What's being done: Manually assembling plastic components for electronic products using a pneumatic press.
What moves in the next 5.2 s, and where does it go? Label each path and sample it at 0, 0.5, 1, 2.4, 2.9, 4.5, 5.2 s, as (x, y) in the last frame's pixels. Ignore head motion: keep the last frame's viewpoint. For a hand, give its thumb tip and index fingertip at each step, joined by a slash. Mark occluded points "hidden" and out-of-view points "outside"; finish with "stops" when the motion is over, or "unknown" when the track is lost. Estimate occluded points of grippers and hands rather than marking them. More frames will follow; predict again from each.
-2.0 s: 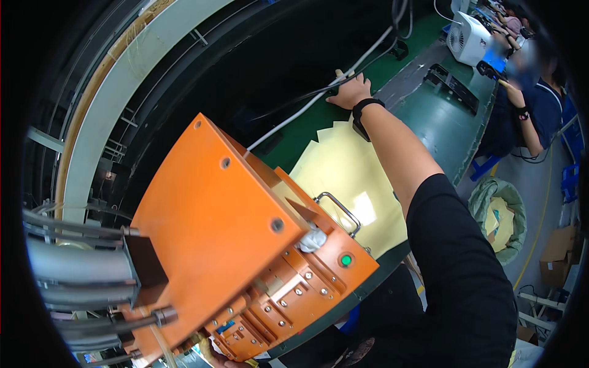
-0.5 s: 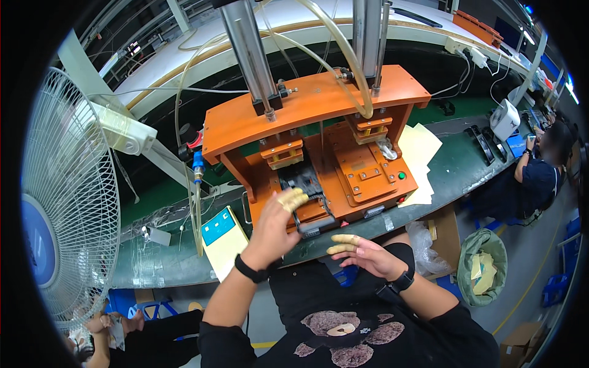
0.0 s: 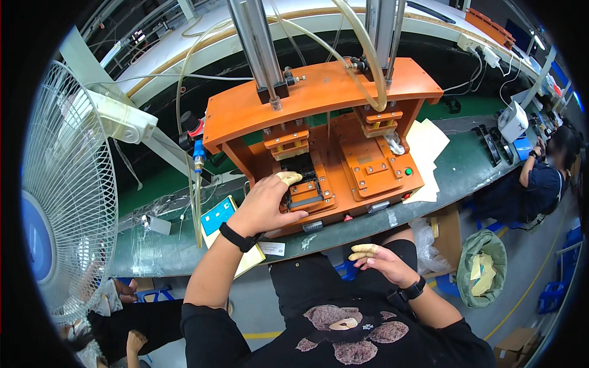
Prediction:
black plastic frame: (302, 184) (302, 182) (302, 182) (302, 182) (302, 182) (450, 136) hidden
blue adhesive film: (218, 216) (218, 216) (218, 216) (318, 241) (310, 256) (297, 175) (302, 169)
yellow backing sheet: (241, 253) (241, 253) (226, 243) (362, 274) (438, 167) (424, 161) (424, 161)
left hand: (300, 216)/(298, 181) (266, 233)/(259, 215) (253, 260)/(249, 251) (309, 260)/(307, 251) (279, 263)/(279, 254) (274, 161)/(275, 146) (265, 192)/(257, 174)
right hand: (367, 262)/(355, 249) (350, 269)/(339, 256) (334, 275)/(324, 263) (354, 261)/(348, 254) (449, 164)/(447, 163) (470, 163)/(465, 159) (390, 104)/(392, 108)

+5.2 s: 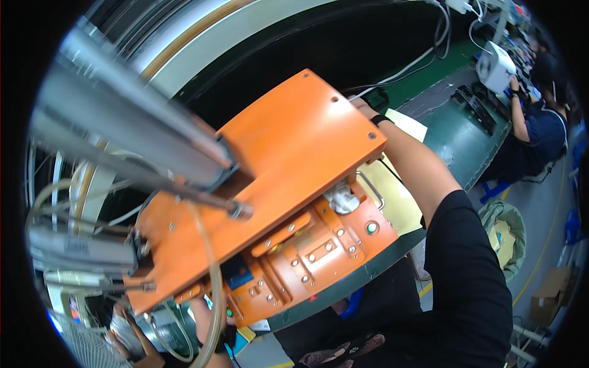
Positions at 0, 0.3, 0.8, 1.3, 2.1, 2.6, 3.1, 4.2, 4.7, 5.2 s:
black plastic frame: hidden hidden (451, 169) (283, 331) (240, 304) (235, 308) (235, 308) (235, 308) (238, 294) (458, 159)
blue adhesive film: (232, 340) (232, 340) (232, 340) (232, 340) (232, 340) (232, 340) (234, 337) (199, 344) (255, 359) (247, 273)
left hand: (223, 291)/(209, 275) (242, 315)/(219, 296) (259, 327)/(236, 307) (309, 348)/(293, 335) (263, 311)/(242, 276) (246, 327)/(227, 311) (258, 331)/(239, 323) (186, 349)/(177, 343) (266, 358)/(264, 344) (222, 257)/(218, 242)
right hand: (338, 108)/(344, 109) (364, 100)/(377, 81) (467, 187)/(444, 189) (327, 335)/(300, 323) (339, 320)/(333, 314) (338, 322)/(332, 315) (297, 344)/(292, 335) (267, 353)/(249, 342) (267, 307)/(258, 302) (499, 188)/(492, 184)

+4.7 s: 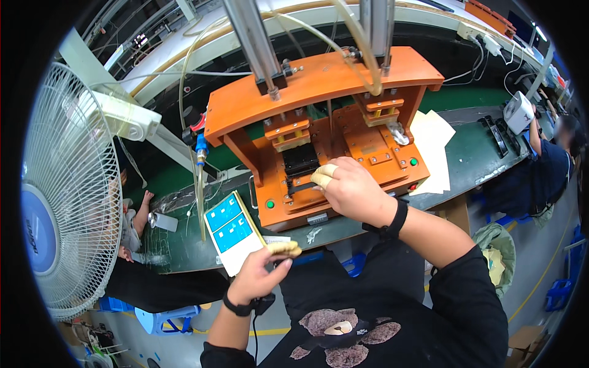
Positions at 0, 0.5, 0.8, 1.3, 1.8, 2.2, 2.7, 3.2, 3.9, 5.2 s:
black plastic frame: (303, 169) (469, 144) (437, 113) hidden hidden hidden hidden hidden hidden hidden
blue adhesive film: (279, 257) (298, 175) (290, 169) (291, 175) (291, 156) (291, 156) (293, 161) stops
left hand: (288, 262)/(293, 245) (277, 159)/(278, 146) (265, 146)/(265, 135) (270, 151)/(270, 139) (274, 147)/(270, 133) (276, 146)/(274, 136) (228, 186)/(227, 177) unknown
right hand: (323, 190)/(318, 181) (497, 175)/(492, 170) (445, 125)/(438, 125) (424, 138)/(421, 140) (457, 167)/(454, 164) (452, 168)/(450, 165) (453, 169)/(450, 165) (459, 172)/(456, 168) stops

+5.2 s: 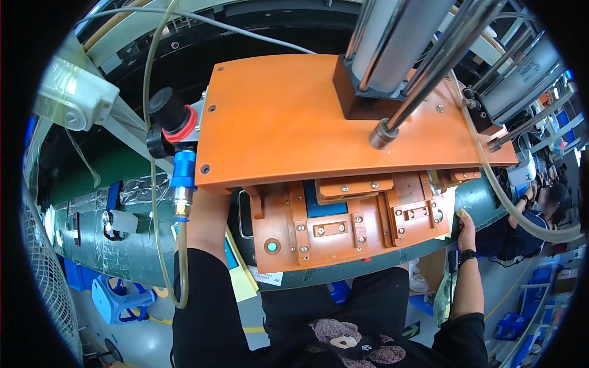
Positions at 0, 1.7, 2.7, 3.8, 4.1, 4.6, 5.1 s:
pair of black frames with blue film: hidden hidden (215, 274) (147, 215) (158, 207) (157, 221) (153, 220)
right hand: (463, 215)/(459, 209) (460, 212)/(455, 206) (456, 208)/(452, 202) (457, 206)/(454, 200) (456, 207)/(453, 201) (456, 207)/(453, 201) (451, 209)/(447, 203)

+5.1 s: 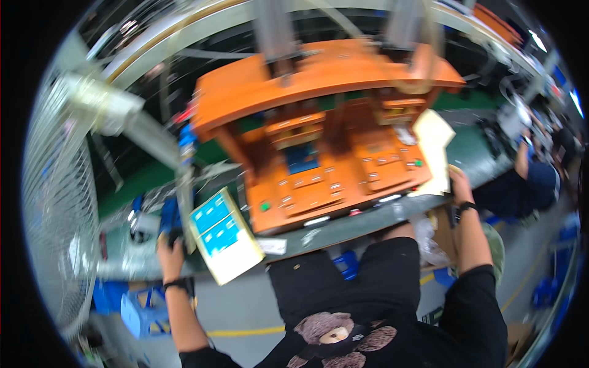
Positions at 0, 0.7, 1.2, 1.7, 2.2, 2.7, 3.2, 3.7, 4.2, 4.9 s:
black frame with blue film: hidden hidden hidden hidden (204, 168) (196, 259) (132, 272) (131, 251) hidden hidden
left hand: (173, 243)/(162, 235) (214, 190)/(214, 181) (239, 144)/(237, 133) (233, 141)/(230, 133) (203, 168)/(201, 174) (189, 287)/(184, 274) (136, 292)/(136, 294) (133, 262)/(132, 269) (191, 286)/(191, 283) (236, 212)/(236, 202)
right hand: (447, 170)/(442, 166) (442, 173)/(441, 169) (443, 174)/(441, 170) (450, 177)/(447, 173) (450, 174)/(447, 170) (453, 171)/(447, 166) (464, 170)/(459, 165) (471, 206)/(469, 200) (434, 172)/(445, 155) (420, 146)/(431, 130)

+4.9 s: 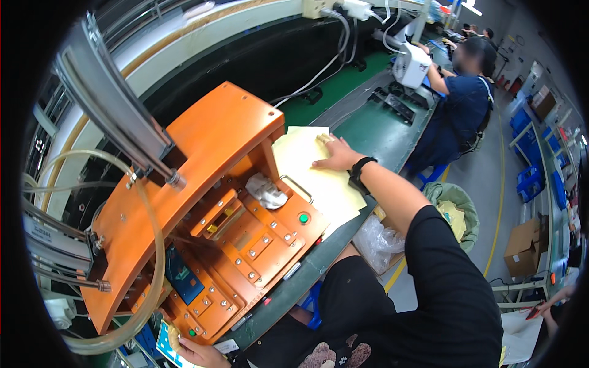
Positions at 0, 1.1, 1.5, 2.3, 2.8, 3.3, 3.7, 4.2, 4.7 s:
right hand: (316, 165)/(323, 137) (315, 197)/(304, 158) (304, 196)/(293, 157) (304, 191)/(298, 150) unknown

